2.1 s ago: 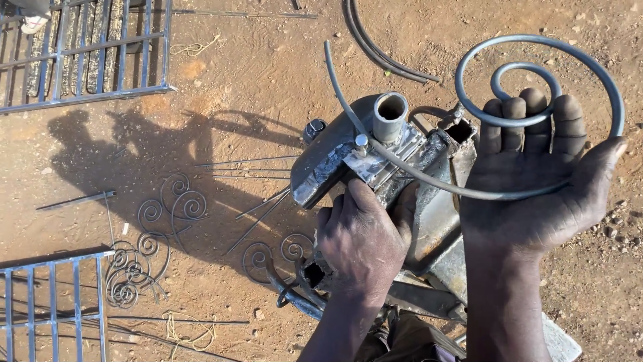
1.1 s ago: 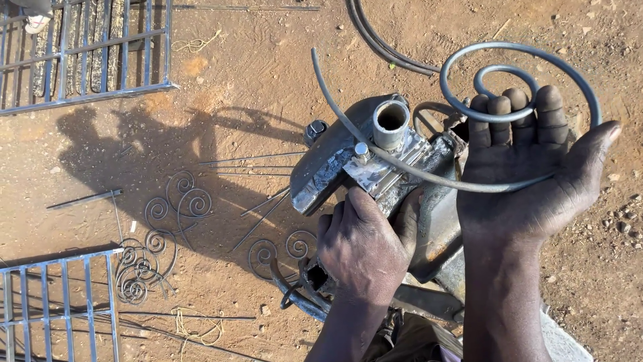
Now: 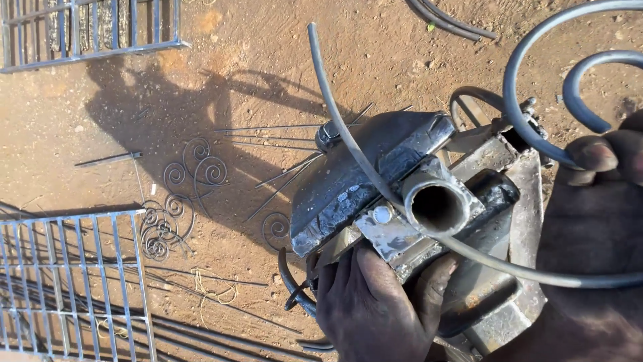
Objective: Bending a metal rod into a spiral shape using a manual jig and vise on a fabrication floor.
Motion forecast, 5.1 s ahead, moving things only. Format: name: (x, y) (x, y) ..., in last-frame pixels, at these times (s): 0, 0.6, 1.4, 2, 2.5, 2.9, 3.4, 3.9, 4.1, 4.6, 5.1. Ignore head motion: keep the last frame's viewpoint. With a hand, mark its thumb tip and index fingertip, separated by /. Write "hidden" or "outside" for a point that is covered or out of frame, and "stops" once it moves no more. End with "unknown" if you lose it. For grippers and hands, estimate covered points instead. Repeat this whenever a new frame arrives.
spiral metal rod: (537, 144) (532, 135) hidden outside outside outside (154, 341) (209, 341) (210, 344) (212, 340) outside
left hand: (455, 260)/(374, 246) (454, 269)/(382, 257) outside outside outside outside outside outside outside outside/(196, 349) outside

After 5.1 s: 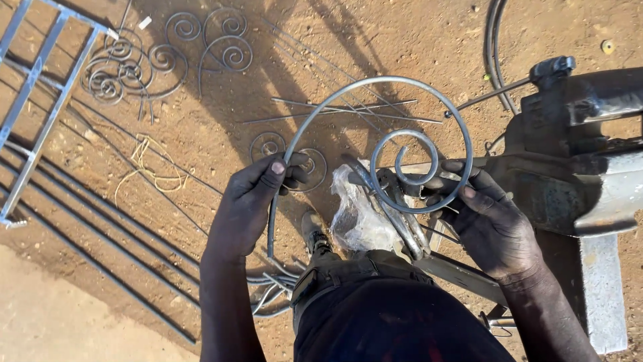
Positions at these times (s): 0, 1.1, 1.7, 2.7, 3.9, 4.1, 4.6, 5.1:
spiral metal rod: (373, 167) (424, 176) (626, 198) (615, 139) (581, 116) (579, 116) (585, 114) (568, 118)
left hand: (281, 165)/(305, 163) (338, 174)/(355, 167) (554, 147)/(556, 142) (614, 19)/(604, 28) (628, 15)/(602, 15) (602, 24)/(601, 13) (623, 20)/(599, 17) (603, 20)/(594, 21)
right hand: (464, 193)/(447, 168) (522, 201)/(516, 197) outside outside outside/(620, 171) outside/(629, 171) outside/(629, 171) outside/(612, 168)

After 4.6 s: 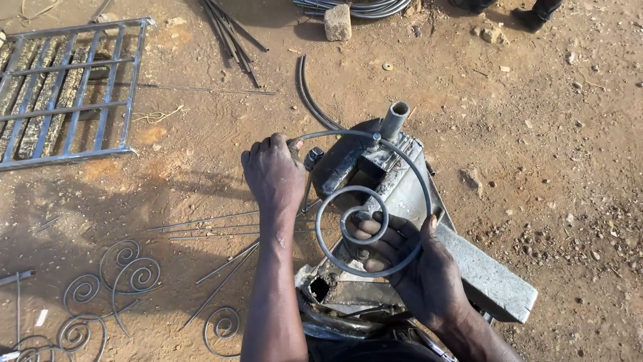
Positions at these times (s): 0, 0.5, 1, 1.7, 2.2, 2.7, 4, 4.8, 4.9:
spiral metal rod: (323, 204) (320, 211) (311, 203) (335, 187) (314, 182) (320, 190) (339, 193) (338, 202) (337, 203)
left hand: (297, 140)/(286, 146) (291, 144)/(289, 146) (246, 152)/(248, 162) (267, 180)/(276, 183) (255, 221)/(263, 216) (301, 270)/(308, 262) (414, 289)/(379, 281) (439, 251)/(402, 269) (440, 248)/(406, 267)
right hand: (431, 216)/(376, 218) (431, 217)/(371, 218) (434, 171)/(372, 194) (443, 161)/(387, 172) (398, 214)/(374, 219) (420, 326)/(383, 281) (473, 205)/(491, 247) (462, 174)/(492, 204) (460, 169)/(490, 198)

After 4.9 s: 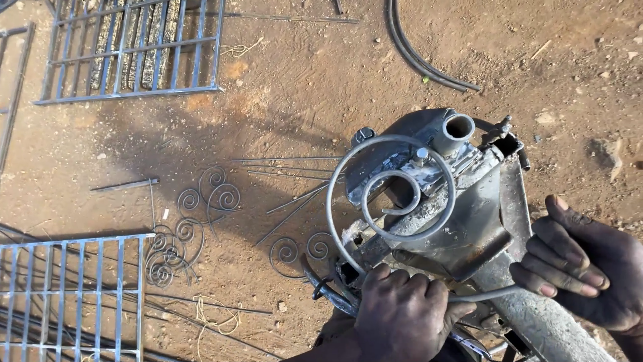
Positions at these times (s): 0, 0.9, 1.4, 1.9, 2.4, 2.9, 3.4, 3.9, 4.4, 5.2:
spiral metal rod: (366, 211) (369, 215) (363, 218) (364, 210) (361, 213) (362, 216) (361, 217) (357, 223) (333, 200) (348, 225)
left hand: (477, 302)/(430, 303) (420, 330)/(399, 318) (381, 343)/(361, 313) (382, 337)/(367, 299) (388, 328)/(352, 304) (386, 336)/(356, 303) (376, 333)/(343, 287) (380, 347)/(360, 325) (309, 297)/(302, 252) (272, 262)/(272, 230)
right hand: (550, 200)/(581, 260) (555, 294)/outside (502, 358)/outside (500, 355)/outside outside outside/(424, 325) (470, 204)/(448, 202) (450, 199)/(453, 192) (446, 200)/(433, 168) (426, 236)/(409, 212)

